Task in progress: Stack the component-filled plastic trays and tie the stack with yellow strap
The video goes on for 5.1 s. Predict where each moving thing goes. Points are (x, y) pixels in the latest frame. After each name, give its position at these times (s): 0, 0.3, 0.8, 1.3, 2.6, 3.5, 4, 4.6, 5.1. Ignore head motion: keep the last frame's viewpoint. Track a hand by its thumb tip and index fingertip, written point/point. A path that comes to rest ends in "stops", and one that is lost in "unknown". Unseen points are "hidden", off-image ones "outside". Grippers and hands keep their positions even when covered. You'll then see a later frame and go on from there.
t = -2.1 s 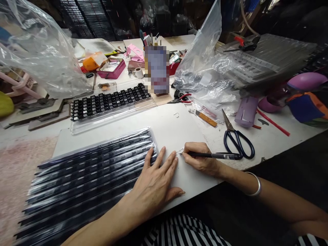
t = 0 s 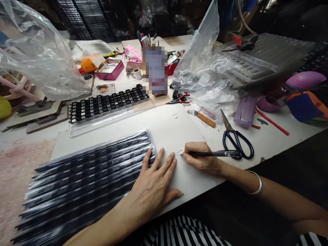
black pen: (211, 154) (211, 144) (195, 120) (200, 123) stops
plastic tray of black components: (88, 189) (88, 189) (88, 189) (106, 187) (101, 200) (98, 207) (95, 210) (103, 205) (102, 201)
clear ribbed plastic tray lid: (88, 187) (88, 187) (88, 187) (108, 181) (107, 189) (78, 217) (76, 204) (97, 209) (107, 191)
left hand: (184, 193)/(178, 161) (184, 194)/(178, 162) (183, 194)/(177, 161) (73, 205)/(70, 181) outside/(46, 227) outside/(25, 231) outside/(12, 237) outside/(40, 228) outside/(41, 228)
right hand: (186, 154)/(192, 159) (187, 151)/(194, 155) (192, 131)/(193, 127) (184, 147)/(185, 150) (177, 152)/(181, 153) (174, 146)/(178, 146) (155, 165)/(158, 170) (172, 152)/(166, 153) (179, 157)/(171, 157)

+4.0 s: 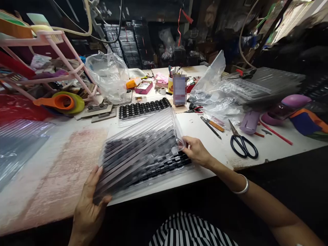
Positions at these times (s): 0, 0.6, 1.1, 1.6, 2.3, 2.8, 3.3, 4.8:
clear ribbed plastic tray lid: (141, 151) (148, 159) (147, 158) (153, 157) (145, 151) (145, 150) (145, 153) (141, 157)
left hand: (110, 191)/(101, 168) (121, 193)/(112, 169) (119, 188)/(114, 167) (127, 191)/(118, 166) (119, 189)/(106, 167) (119, 191)/(104, 167) stops
right hand: (180, 146)/(182, 149) (191, 140)/(187, 141) (196, 145)/(190, 145) (195, 147)/(189, 146) (175, 159)/(172, 161) (167, 161)/(167, 161) (168, 161)/(165, 160) (184, 151)/(175, 148)

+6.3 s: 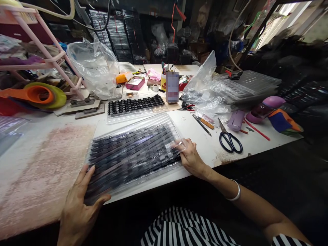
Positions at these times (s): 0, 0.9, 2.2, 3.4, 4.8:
small white paper label: (170, 146) (173, 146) hidden hidden (300, 182)
plastic tray of black components: hidden (134, 158) (139, 157) (263, 193) (274, 190)
clear ribbed plastic tray lid: (133, 155) (134, 154) (139, 156) (265, 192) (276, 190)
right hand: (183, 152)/(170, 147) (186, 156)/(170, 147) (174, 138)/(168, 131) (295, 170)/(290, 171) (308, 226)/(301, 222)

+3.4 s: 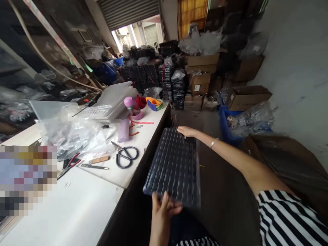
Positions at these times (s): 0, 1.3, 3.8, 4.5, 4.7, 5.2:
plastic tray of black components: (174, 167) (182, 155) (184, 153) stops
clear ribbed plastic tray lid: (174, 166) (182, 153) (185, 152) stops
yellow strap: hidden hidden (190, 129) (181, 136) (183, 138) (184, 135)
left hand: (164, 193)/(160, 197) (167, 154)/(161, 149) (167, 133)/(166, 133) (187, 115)/(183, 118) (182, 129)/(179, 133) (184, 147)/(182, 146)
right hand: (175, 132)/(177, 134) (201, 156)/(202, 153) (185, 148)/(188, 139) (179, 152)/(185, 143) (182, 151)/(185, 143) (267, 128)/(257, 113)

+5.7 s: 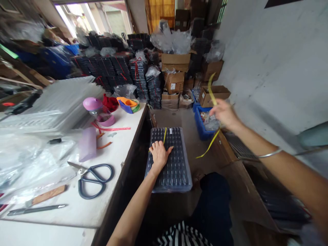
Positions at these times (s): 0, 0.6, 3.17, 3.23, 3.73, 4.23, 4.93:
yellow strap: (165, 138) (167, 139) (177, 164) (178, 166) (177, 161) (180, 159) (178, 163)
left hand: (172, 147)/(163, 145) (171, 147)/(167, 149) (172, 158)/(175, 150) (174, 157)/(176, 151) (176, 148)/(173, 146) (195, 214)/(206, 197) (178, 186)/(179, 172)

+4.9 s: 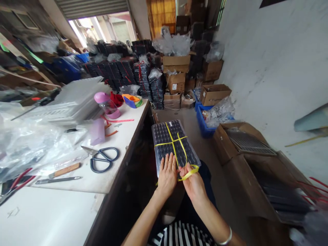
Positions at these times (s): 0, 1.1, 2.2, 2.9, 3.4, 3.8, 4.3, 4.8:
yellow strap: (175, 148) (174, 142) (179, 147) (177, 142) (180, 151) (181, 146) (185, 136) (183, 136)
left hand: (176, 169)/(177, 157) (167, 129)/(168, 124) (184, 153)/(186, 155) (185, 157)/(185, 163) (176, 143)/(178, 138) (177, 136)/(175, 135) (179, 138)/(177, 134) (178, 129)/(176, 135)
right hand: (187, 162)/(187, 169) (185, 163)/(181, 174) (218, 224)/outside (191, 150)/(194, 154) (193, 163)/(200, 175) (205, 161)/(209, 172) (194, 188)/(188, 185) (199, 186)/(190, 202)

